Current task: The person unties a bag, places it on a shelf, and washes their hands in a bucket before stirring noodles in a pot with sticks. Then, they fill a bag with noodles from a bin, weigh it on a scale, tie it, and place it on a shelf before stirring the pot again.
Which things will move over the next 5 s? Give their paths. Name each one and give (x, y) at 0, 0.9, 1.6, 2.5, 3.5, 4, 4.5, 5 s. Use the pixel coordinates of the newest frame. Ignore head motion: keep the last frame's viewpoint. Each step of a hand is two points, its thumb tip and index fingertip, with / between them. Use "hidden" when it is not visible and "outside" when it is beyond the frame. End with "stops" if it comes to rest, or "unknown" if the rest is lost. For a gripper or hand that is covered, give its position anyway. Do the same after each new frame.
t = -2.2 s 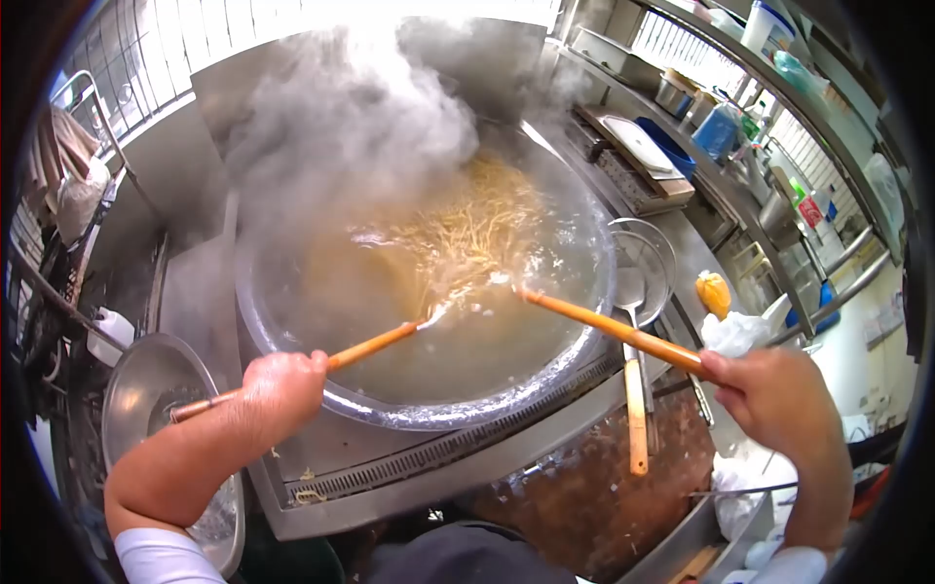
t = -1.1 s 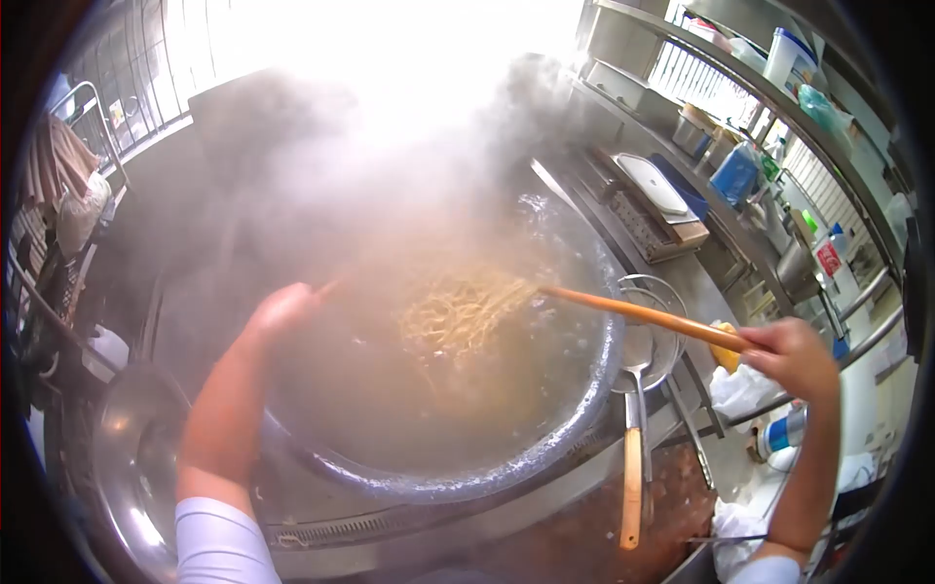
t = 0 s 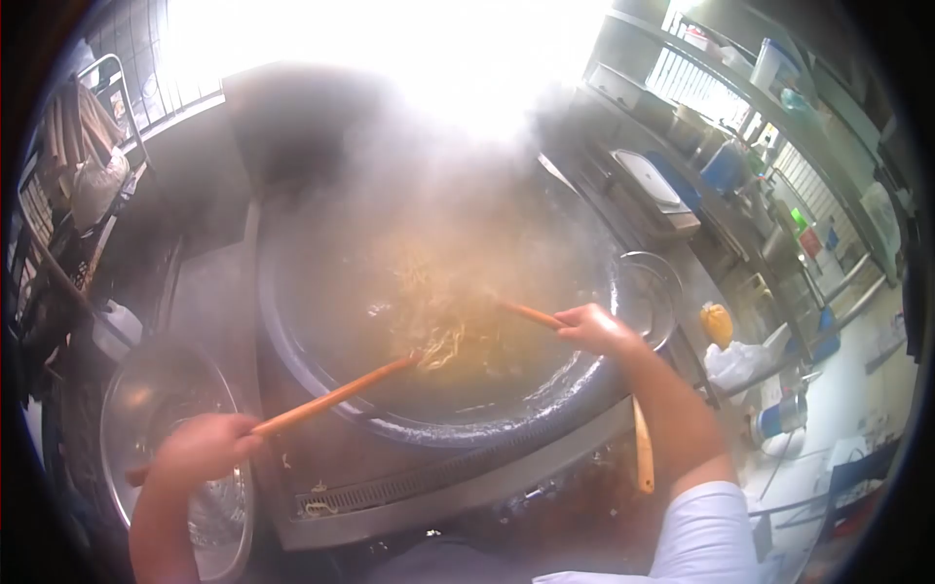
long wooden stirring stick: (278, 422) (358, 271) (303, 439) outside hidden hidden hidden hidden
long wooden stirring stick: (558, 323) (681, 293) (587, 344) (388, 511) hidden hidden hidden hidden
left hand: (255, 441)/(251, 430) (391, 265)/(391, 261) (301, 449)/(299, 439) outside/(326, 578) unknown
right hand: (563, 329)/(557, 315) (771, 322)/(758, 306) (640, 389)/(638, 365) (412, 518)/(411, 505) unknown

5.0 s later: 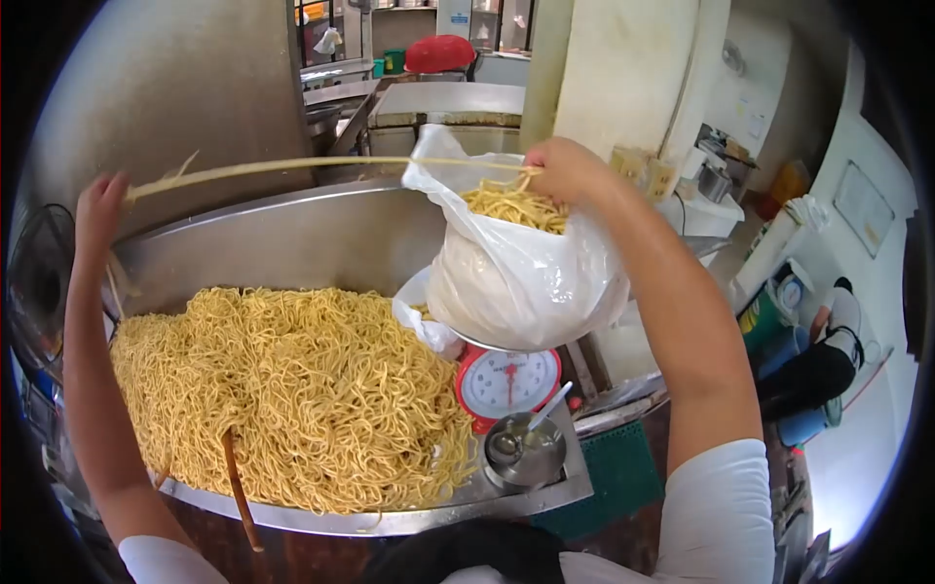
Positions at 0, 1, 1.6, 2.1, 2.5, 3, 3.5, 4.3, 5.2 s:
white plastic bag of noodles: (523, 260) (522, 259) (531, 263) (538, 260) (542, 258) (539, 253) (303, 301) (359, 531) (374, 523)
left hand: (124, 169)/(120, 186) (358, 213)/(360, 234) (482, 141)/(479, 159) (499, 67)/(514, 82) (466, 91)/(476, 104) (447, 86)/(466, 89) (216, 14)/outside (396, 513)/(393, 496) (411, 548)/(393, 528)
right hand: (534, 183)/(529, 179) (545, 163)/(542, 145) (544, 176)/(565, 182) (581, 194)/(589, 193) (571, 147)/(585, 164) (622, 72)/(620, 92) outside (380, 528)/(367, 524) (416, 500)/(407, 499)

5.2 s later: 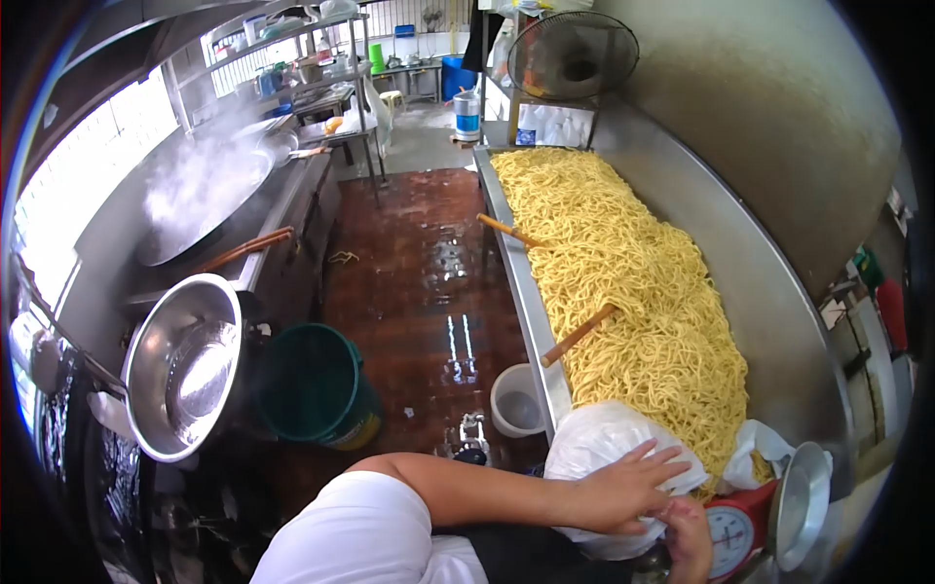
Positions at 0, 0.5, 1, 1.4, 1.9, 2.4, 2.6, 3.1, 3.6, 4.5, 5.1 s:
white plastic bag of noodles: (614, 474) (613, 473) (618, 474) (628, 468) (635, 470) (639, 477) (641, 472) (621, 468) (617, 474) (599, 470) (600, 469)
left hand: (646, 520)/(664, 500) (649, 519)/(650, 505) (578, 475)/(583, 474) (673, 510)/(697, 493) (649, 513)/(674, 505) (613, 452)/(632, 450) (675, 484)/(685, 473) (655, 497)/(681, 474) (640, 504)/(653, 496) (641, 502)/(677, 463) (638, 503)/(655, 492)
right hand: (661, 508)/(654, 500) (678, 487)/(664, 489) (684, 480)/(679, 506) (683, 518)/(691, 511) (670, 508)/(666, 503) (658, 505)/(656, 526) (658, 531)/(661, 531) (666, 504)/(669, 494) (669, 501)/(660, 498) (648, 515)/(653, 502) (666, 499)/(656, 496)

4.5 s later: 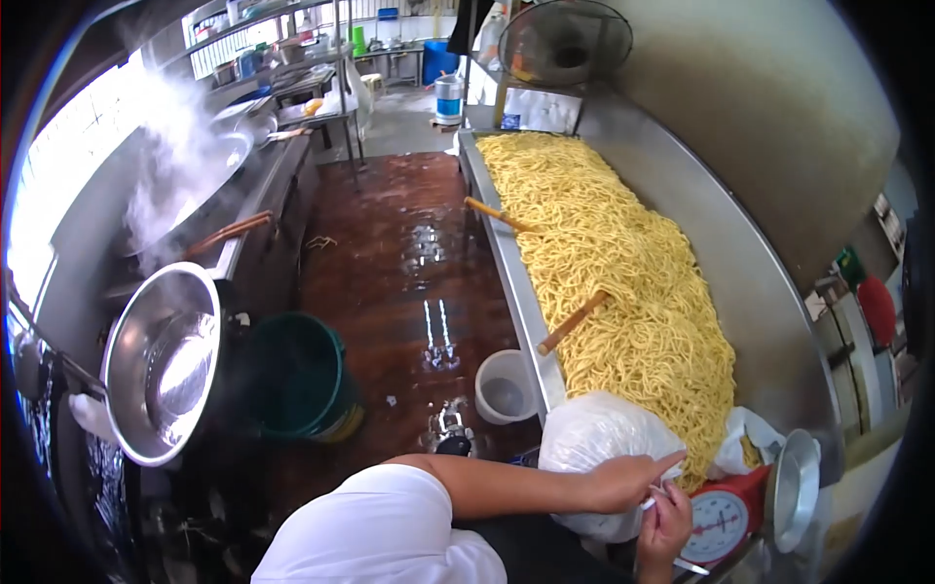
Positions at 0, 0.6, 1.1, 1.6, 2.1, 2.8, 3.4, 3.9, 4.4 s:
white plastic bag of noodles: (606, 460) (604, 458) (611, 450) (605, 445) (588, 472) (130, 559) hidden hidden hidden
left hand: (645, 489)/(679, 450) (642, 490)/(658, 479) (640, 493)/(653, 484) (618, 462)/(647, 443) (501, 543)/(498, 527) outside/(186, 552) unknown
right hand: (654, 502)/(659, 489) (669, 485)/(659, 482) (662, 495)/(659, 488) (645, 489)/(649, 500) (626, 473)/(632, 468) (139, 550)/(135, 528) unknown

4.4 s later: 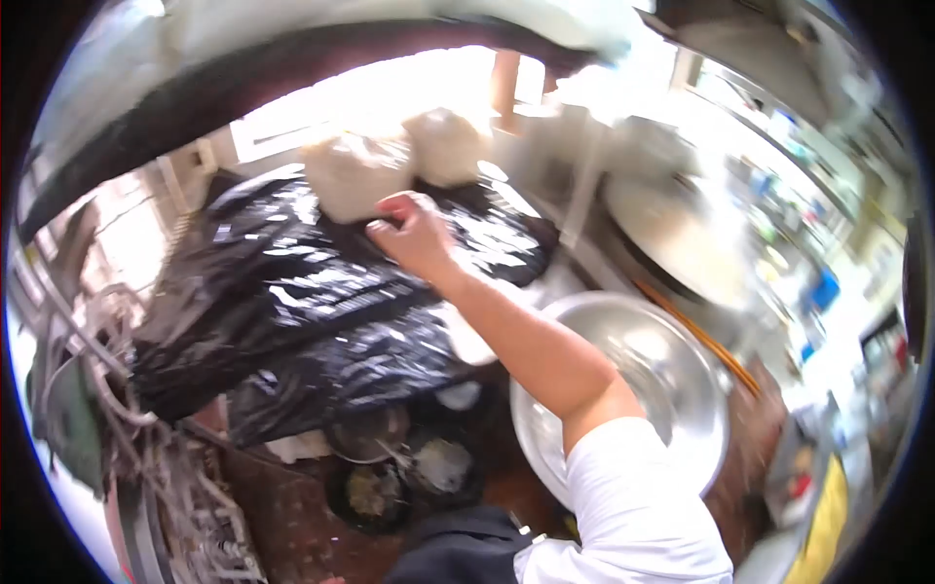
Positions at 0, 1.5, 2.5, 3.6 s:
metal saucepan with long handle: hidden hidden (832, 244) (816, 220)
left hand: (337, 580)/(342, 578) (754, 521)/(747, 514) (803, 360)/(797, 357) (804, 331)/(794, 331)
right hand: (375, 222)/(390, 202) (781, 533)/(778, 534) (828, 326)/(826, 327) (819, 243)/(814, 238)

